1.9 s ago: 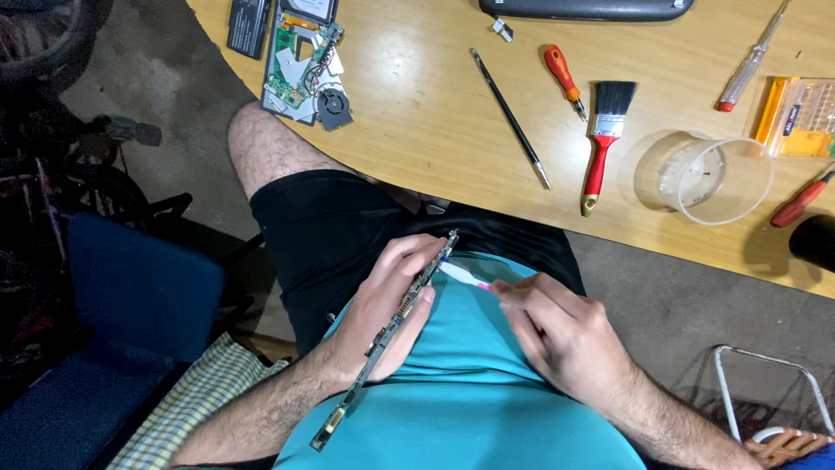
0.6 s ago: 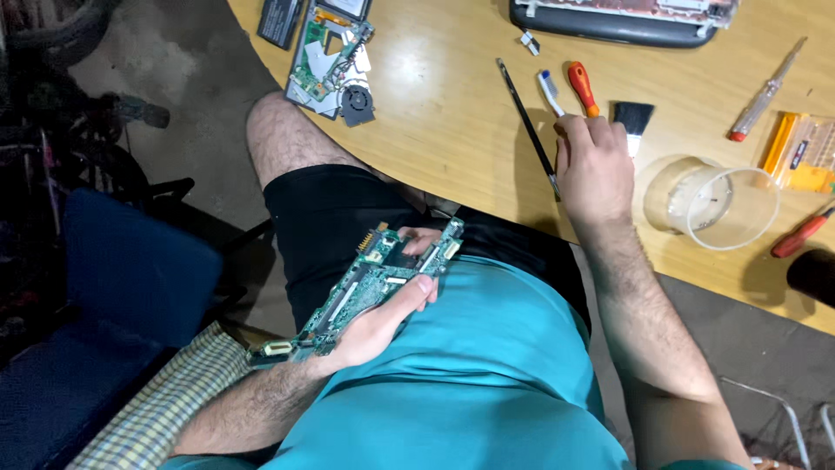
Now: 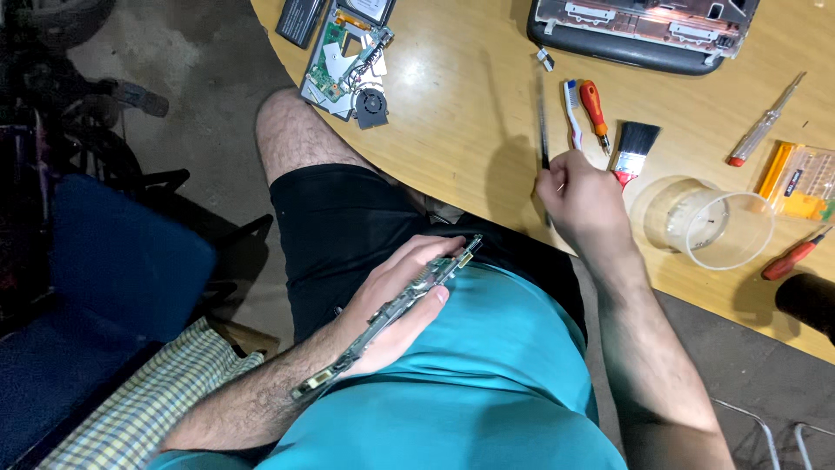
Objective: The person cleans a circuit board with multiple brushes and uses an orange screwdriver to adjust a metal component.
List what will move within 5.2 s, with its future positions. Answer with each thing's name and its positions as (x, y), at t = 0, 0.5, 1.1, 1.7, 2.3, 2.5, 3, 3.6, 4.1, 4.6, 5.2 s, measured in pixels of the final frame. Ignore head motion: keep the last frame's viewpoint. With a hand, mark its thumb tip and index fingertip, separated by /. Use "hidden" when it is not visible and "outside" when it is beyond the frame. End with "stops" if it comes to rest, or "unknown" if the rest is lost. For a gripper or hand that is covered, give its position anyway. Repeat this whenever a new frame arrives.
green circuit board: (389, 313) (409, 319) (413, 322) (407, 320) (403, 319) (403, 320) (399, 317) (413, 326) (414, 322) (415, 325) (377, 267)
thin black paintbrush: (543, 137) (636, 282) (579, 307) (579, 299) (568, 305) (568, 299) (607, 320) (590, 293) (594, 297) (604, 303) (673, 233)
left hand: (438, 287)/(458, 244) (445, 286)/(461, 242) (444, 286)/(456, 246) (435, 277)/(455, 250) (436, 280)/(452, 262) (435, 283)/(449, 268) (435, 285)/(454, 264) (436, 275)/(460, 252) (447, 290)/(459, 256) (451, 294)/(461, 254) (432, 289)/(443, 306)
right hand: (542, 179)/(556, 178) (512, 269)/(537, 255) (480, 265)/(493, 274) (472, 264)/(482, 272) (479, 263)/(486, 277) (478, 262)/(487, 279) (490, 276)/(504, 290) (484, 260)/(495, 263) (492, 259)/(503, 272) (491, 263)/(500, 276) (578, 217)/(585, 203)

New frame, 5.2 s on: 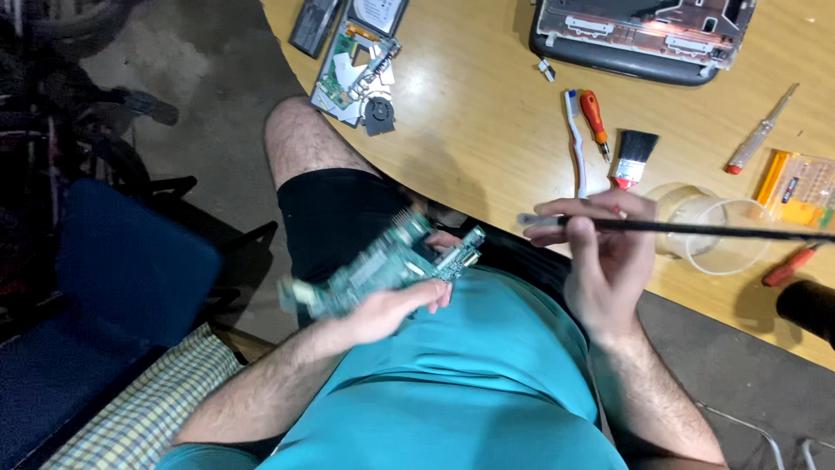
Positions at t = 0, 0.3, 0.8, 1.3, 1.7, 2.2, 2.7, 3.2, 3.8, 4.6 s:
green circuit board: (385, 268) (401, 261) (467, 237) (490, 244) (515, 251) (519, 248) (504, 253) (505, 256) (513, 257) (511, 265)
thin black paintbrush: (672, 228) (603, 284) (639, 282) (640, 301) (676, 315) (677, 316) (668, 325) (662, 331) (680, 325) (696, 326)
left hand: (438, 290)/(448, 306) (467, 289)/(465, 311) (429, 247)/(447, 250) (453, 284)/(471, 248) (479, 300)/(495, 256) (477, 301)/(490, 247) (442, 238)/(457, 229) (437, 234)/(453, 236) (457, 239)/(459, 237) (458, 242)/(462, 246)
right hand: (581, 215)/(587, 203) (508, 257)/(492, 238) (545, 256)/(530, 244) (573, 274)/(553, 258) (596, 281)/(576, 266) (603, 282)/(584, 265) (590, 279)/(576, 267) (583, 286)/(574, 270) (590, 280)/(579, 266) (591, 287)/(574, 271)

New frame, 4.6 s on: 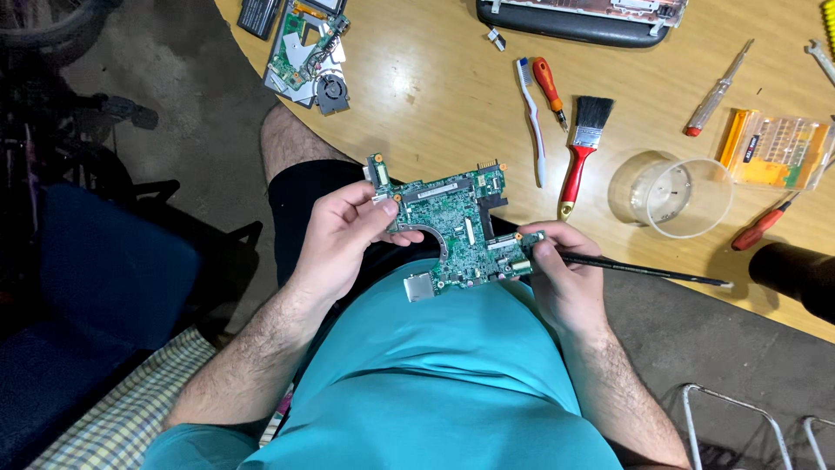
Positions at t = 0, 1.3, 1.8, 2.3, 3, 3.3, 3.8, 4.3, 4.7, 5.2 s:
green circuit board: (453, 227) (467, 226) (429, 211) (403, 209) (402, 209) (403, 210) (425, 223) (413, 248) (399, 236) (393, 232)
thin black paintbrush: (620, 266) (645, 265) (603, 253) (516, 149) (496, 122) stops
orange-red screwdriver: (549, 91) (549, 91) (549, 91) (549, 91) (549, 91) (551, 76) (538, 198) (453, 222) (438, 214) (436, 217)
silver coin cell battery: hidden (446, 270) (389, 215) (366, 207) (362, 199) (371, 207) (392, 224) (396, 254) (384, 249) (377, 244)
left hand: (395, 205)/(402, 211) (425, 288)/(420, 245) (367, 182)/(425, 172) (349, 175)/(408, 171) (348, 162)/(405, 166) (355, 166)/(419, 176) (385, 177)/(443, 192) (395, 211)/(450, 225) (362, 195)/(433, 211) (352, 182)/(429, 190)
right hand: (534, 245)/(520, 231) (566, 225)/(572, 208) (506, 254)/(520, 246) (502, 198)/(521, 175) (558, 107)/(569, 91) (554, 100)/(566, 85) (487, 223)/(517, 208) (408, 244)/(446, 216) (402, 238)/(434, 209) (394, 237)/(431, 210)

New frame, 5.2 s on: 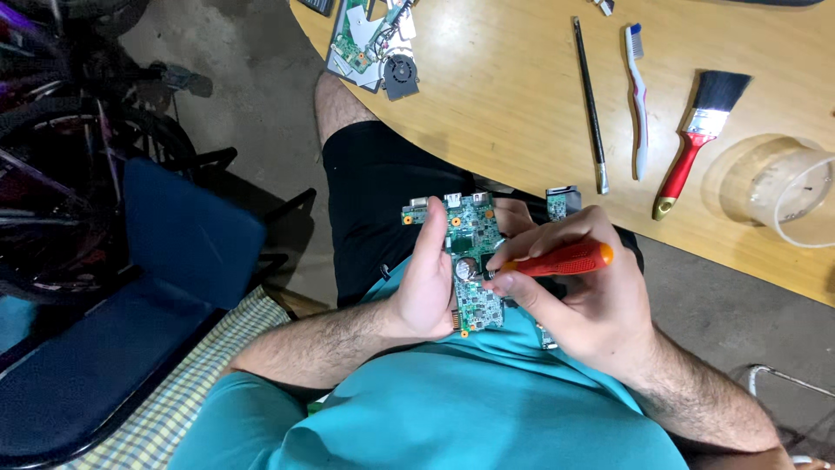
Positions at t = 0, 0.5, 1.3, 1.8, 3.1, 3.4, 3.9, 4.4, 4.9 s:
green circuit board: (483, 256) (484, 249) (495, 248) (492, 249) (524, 169) (533, 136) (532, 138) (532, 143) (530, 158)
orange-red screwdriver: (548, 262) (548, 265) (534, 343) (558, 337) (629, 178) (646, 124) (661, 98) (705, 97) (604, 145)
silver coin cell battery: (466, 269) (463, 264) (470, 270) (466, 268) (522, 163) (545, 116) (556, 103) (554, 105) (558, 116)
left hand: (438, 199)/(525, 210) (435, 190)/(512, 168) (470, 212)/(498, 194) (464, 203)/(498, 193) (484, 109)/(530, 90) (489, 84)/(537, 63) (487, 86)/(532, 64) (487, 90)/(531, 70) (487, 101)/(529, 82)
right hand: (495, 278)/(540, 252) (493, 280)/(532, 257) (484, 322)/(512, 320) (499, 337)/(538, 334) (570, 177)/(612, 166) (592, 122)/(634, 113) (618, 93)/(644, 88) (663, 80)/(672, 81) (564, 113)/(564, 99)

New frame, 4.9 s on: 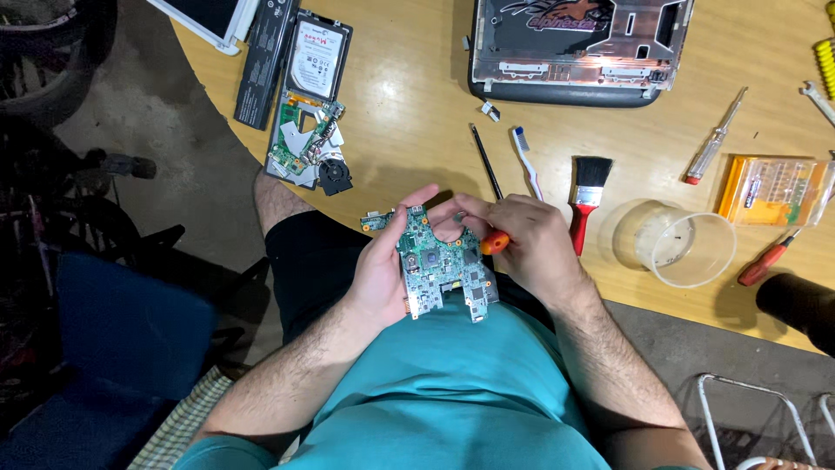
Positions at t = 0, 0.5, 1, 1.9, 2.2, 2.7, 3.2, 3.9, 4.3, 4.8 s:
green circuit board: (438, 261) (426, 228) (436, 199) (434, 188) (436, 192) (443, 202) stops
orange-red screwdriver: (496, 243) (537, 217) (550, 221) (539, 264) (543, 303) (541, 382) (543, 390) (546, 326) (544, 322) (554, 327)
silver coin cell battery: (461, 217) hidden hidden (492, 266) (493, 298) (494, 335) (491, 343) (482, 348) (479, 344) (476, 345)
left hand: (402, 212)/(435, 190) (394, 184)/(418, 166) (409, 157)/(424, 148) (393, 173)/(368, 152) (398, 183)/(371, 157) (472, 332)/(476, 293) (491, 352)/(495, 330) (489, 360)/(498, 342) (477, 356)/(491, 339) (468, 353)/(488, 340)
right hand: (463, 219)/(460, 209) (496, 214)/(499, 207) (511, 227)/(518, 224) (491, 268)/(497, 255) (484, 297)/(495, 295) (500, 338)/(495, 343) (503, 338)/(498, 357) (483, 341)/(489, 329) (484, 346)/(495, 326) (522, 334)/(513, 351)

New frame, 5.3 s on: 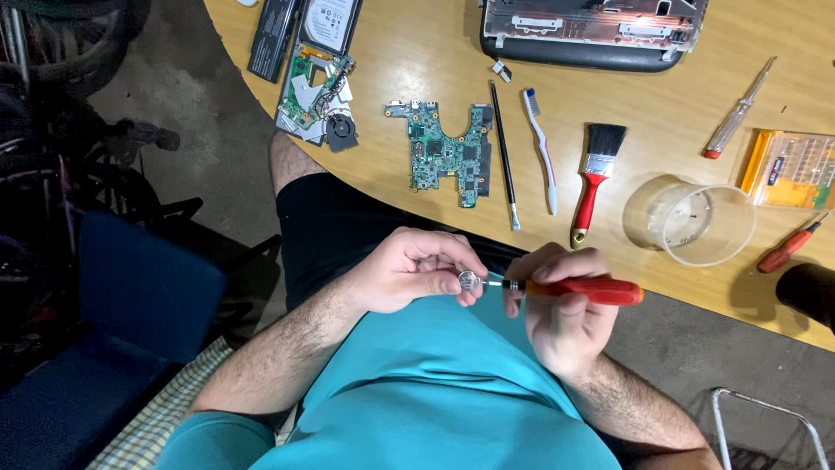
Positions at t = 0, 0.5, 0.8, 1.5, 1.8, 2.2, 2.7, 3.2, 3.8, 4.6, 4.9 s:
orange-red screwdriver: (570, 290) (560, 293) (556, 290) (557, 275) (559, 258) (556, 245) (570, 241) (518, 246) (509, 246) (568, 129) (630, 116)
silver coin cell battery: (468, 279) (466, 279) (466, 278) (469, 268) (474, 254) (474, 248) (470, 242) (479, 226) (480, 226) (545, 140) (567, 111)
left hand: (461, 289)/(482, 276) (460, 288)/(481, 275) (455, 288)/(479, 273) (457, 281)/(486, 262) (448, 233)/(492, 238) (438, 224)/(486, 231) (466, 249)/(486, 228) (470, 233)/(479, 213) (465, 225)/(471, 203) (482, 216)/(498, 194) (481, 215)/(498, 197)
right hand: (583, 291)/(536, 278) (563, 302)/(527, 285) (560, 298)/(526, 283) (561, 281)/(526, 270) (569, 257)/(537, 249) (564, 242)/(532, 238) (576, 230)/(546, 234) (482, 230)/(482, 212) (482, 227)/(483, 215) (569, 127)/(571, 111) (588, 125)/(620, 89)

